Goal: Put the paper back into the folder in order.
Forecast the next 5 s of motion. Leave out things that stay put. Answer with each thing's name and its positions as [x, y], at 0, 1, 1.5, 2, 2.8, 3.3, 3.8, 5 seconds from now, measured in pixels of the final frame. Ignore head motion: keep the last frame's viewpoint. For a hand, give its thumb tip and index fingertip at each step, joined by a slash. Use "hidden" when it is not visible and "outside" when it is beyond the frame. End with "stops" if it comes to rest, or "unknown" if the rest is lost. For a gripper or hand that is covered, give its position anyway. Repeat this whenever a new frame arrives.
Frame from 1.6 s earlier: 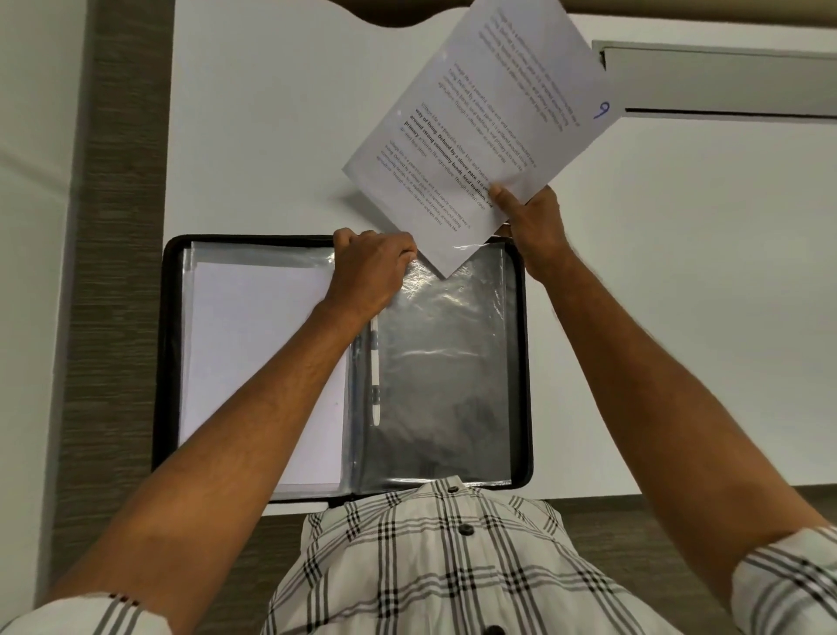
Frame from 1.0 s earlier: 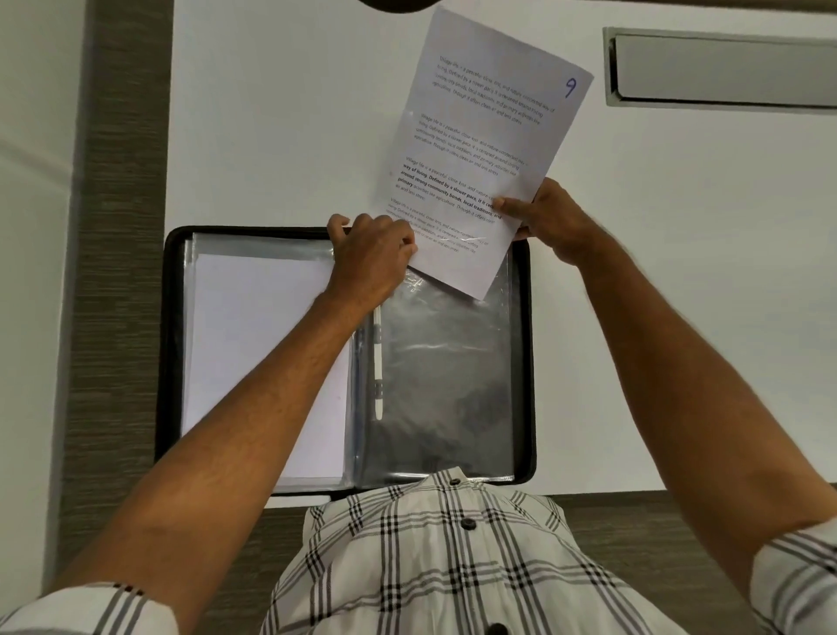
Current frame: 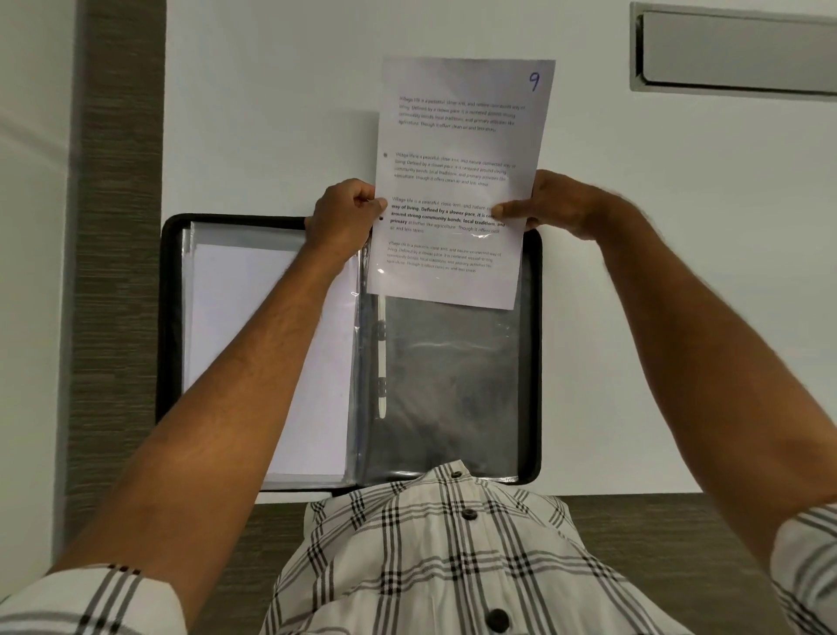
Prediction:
printed sheet numbered 9: [456, 186] [442, 255] [441, 275] [438, 312] [434, 340] [433, 351] [431, 372] [441, 420]
left hand: [385, 200]/[382, 203] [378, 198]/[375, 212] [384, 209]/[378, 217] [384, 211]/[386, 196] [392, 220]/[400, 213] [402, 247]/[399, 229] [402, 251]/[398, 231] [399, 407]/[380, 368]
right hand: [494, 215]/[485, 193] [486, 222]/[480, 212] [484, 194]/[497, 200] [482, 239]/[484, 239] [461, 245]/[453, 245] [456, 247]/[441, 254] [464, 269]/[441, 279] [474, 394]/[458, 399]

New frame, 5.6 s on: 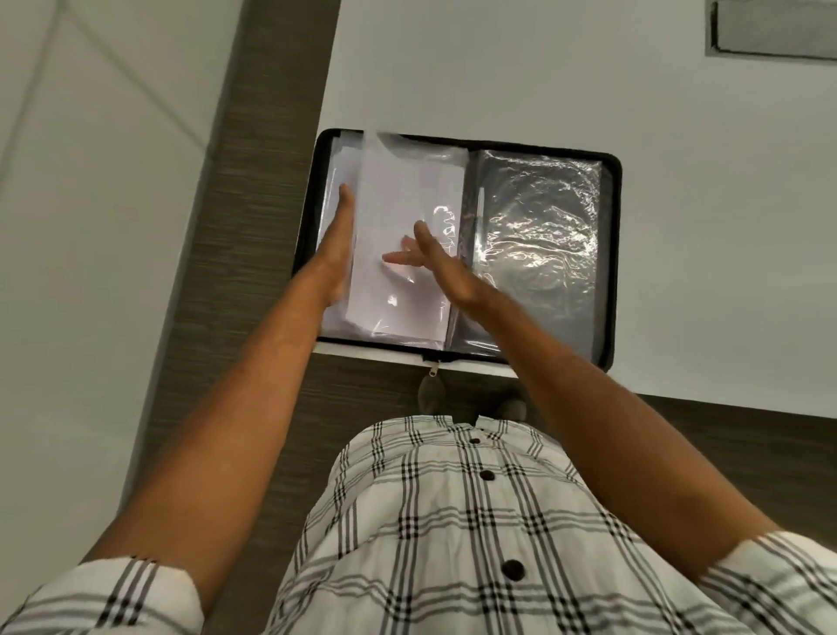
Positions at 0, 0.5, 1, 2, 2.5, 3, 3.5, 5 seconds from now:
printed sheet numbered 9: [403, 244] [388, 249] [380, 248] stops
printed sheet numbered 10: hidden hidden outside outside outside outside outside [688, 36]
left hand: [349, 185]/[389, 207] [387, 267]/[357, 207] [594, 279]/[596, 249] outside outside outside [700, 215]/[702, 207] [504, 181]/[509, 176]
right hand: [419, 223]/[382, 258] [460, 232]/[442, 239] [658, 262]/[651, 254] outside outside outside [807, 217]/[791, 215] [670, 117]/[672, 110]

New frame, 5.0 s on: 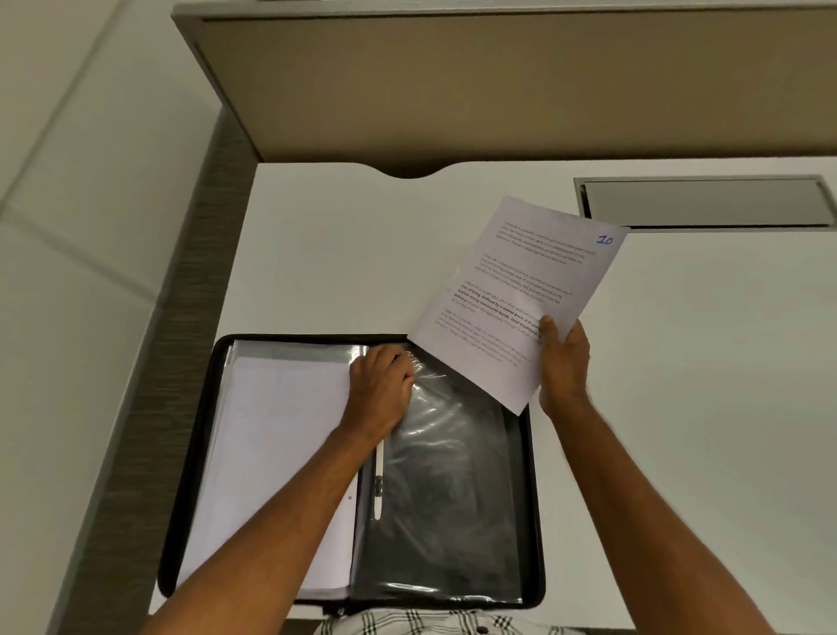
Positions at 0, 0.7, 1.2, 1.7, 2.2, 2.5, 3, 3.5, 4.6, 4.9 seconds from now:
printed sheet numbered 10: [519, 299] [524, 294] [527, 247] [485, 268] [476, 277] [468, 279] [453, 293] [439, 310] [436, 366] [436, 378]
left hand: [403, 379]/[407, 375] [417, 363]/[419, 364] [412, 354]/[421, 356] [421, 345]/[423, 353] [419, 338]/[418, 339] [387, 313]/[383, 304] [386, 329]/[375, 334] [385, 312]/[385, 316] [386, 317]/[379, 325] [388, 319]/[383, 322]
right hand: [548, 318]/[552, 305] [520, 326]/[529, 315] [512, 293]/[523, 285] [491, 311]/[495, 298] [489, 318]/[487, 302] [486, 319]/[481, 303] [485, 314]/[483, 302] [476, 331]/[473, 320] [472, 330]/[469, 325] [472, 321]/[474, 321]

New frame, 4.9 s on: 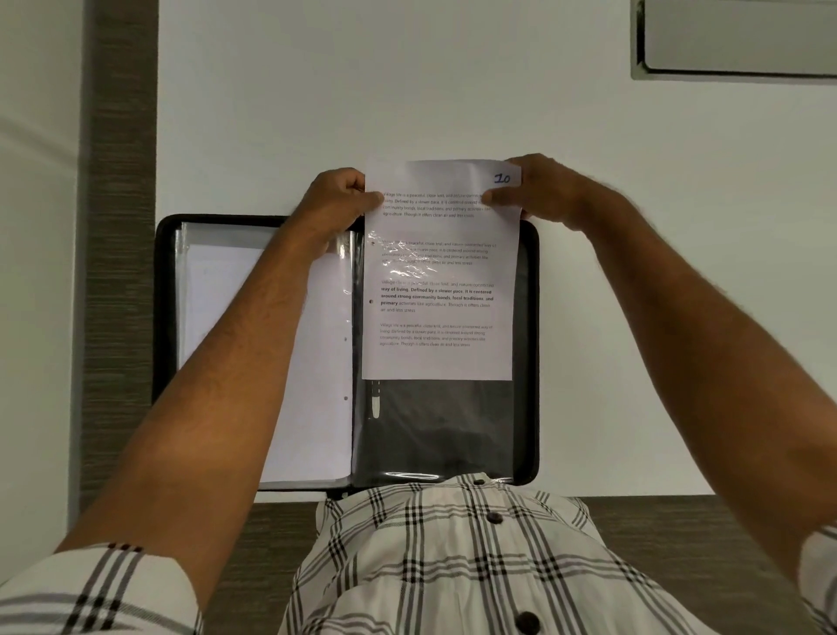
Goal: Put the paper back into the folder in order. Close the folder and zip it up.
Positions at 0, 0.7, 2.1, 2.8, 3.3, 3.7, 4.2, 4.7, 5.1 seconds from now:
printed sheet numbered 9: [267, 363] [267, 363] [267, 363] [267, 363] [267, 363] [272, 368] [353, 378] hidden hidden
printed sheet numbered 10: [439, 271] [436, 321] [436, 388] [436, 388] [436, 388] [436, 388] [436, 388] hidden hidden
left hand: [378, 196]/[372, 200] [371, 208]/[388, 197] [346, 350]/[311, 309] [308, 423]/[246, 389] [248, 406]/[174, 387] [207, 397]/[209, 387] [339, 416]/[352, 396] [436, 422]/[443, 405] [247, 413]/[226, 385]
right hand: [485, 201]/[485, 200] [477, 213]/[464, 216] [491, 299]/[542, 255] [491, 404]/[511, 374] [490, 401]/[505, 379] [489, 401]/[497, 384] [499, 401]/[490, 406] [503, 402]/[511, 379] [475, 430]/[489, 384]

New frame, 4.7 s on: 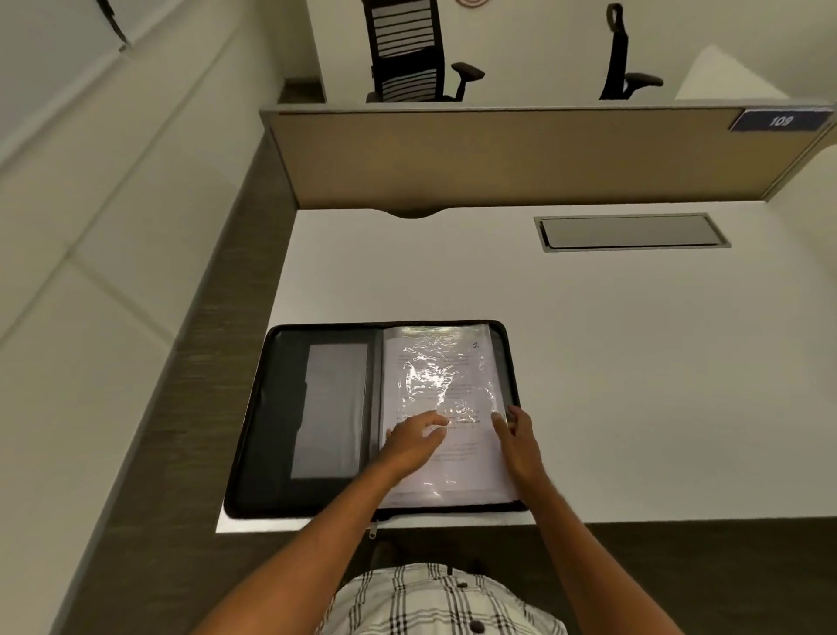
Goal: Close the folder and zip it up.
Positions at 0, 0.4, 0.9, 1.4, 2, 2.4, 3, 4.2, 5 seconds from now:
navy zip folder with plastic sleeves: [377, 416] [377, 416] [381, 416] [382, 413] [436, 413] [459, 407] stops
left hand: [446, 428]/[451, 424] [310, 440]/[297, 422] [251, 451]/[235, 452] [230, 414]/[236, 425] [430, 381]/[418, 366] [459, 453]/[435, 417] [415, 482]/[400, 443] [375, 533]/[381, 523] [367, 524]/[371, 520]
right hand: [493, 417]/[499, 411] [477, 448]/[486, 423] [479, 453]/[485, 422] [480, 453]/[488, 424] [500, 437]/[493, 428] [539, 412]/[523, 412] [508, 458]/[513, 426] [377, 544]/[386, 534] [420, 525]/[426, 535]

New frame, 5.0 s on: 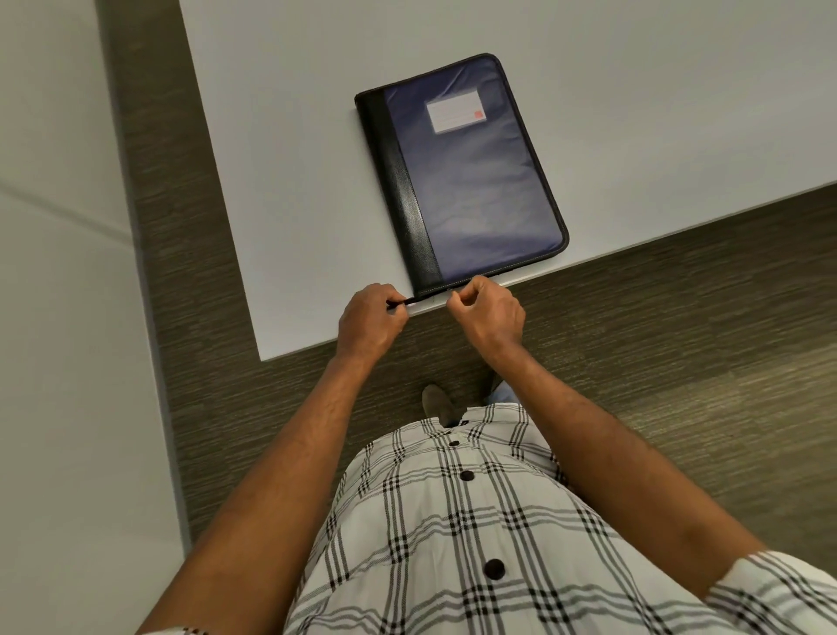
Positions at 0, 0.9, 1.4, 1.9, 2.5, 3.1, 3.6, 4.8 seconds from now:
left hand: [402, 307]/[404, 305] [405, 310]/[405, 311] [407, 308]/[406, 310] [409, 310]/[413, 304] [429, 178]/[391, 171] stops
right hand: [454, 295]/[462, 302] [570, 248]/[577, 250] [569, 211]/[578, 211] [553, 160]/[561, 158] [543, 150]/[546, 148] [524, 81]/[526, 82] [489, 51]/[488, 52] [365, 84]/[364, 86]

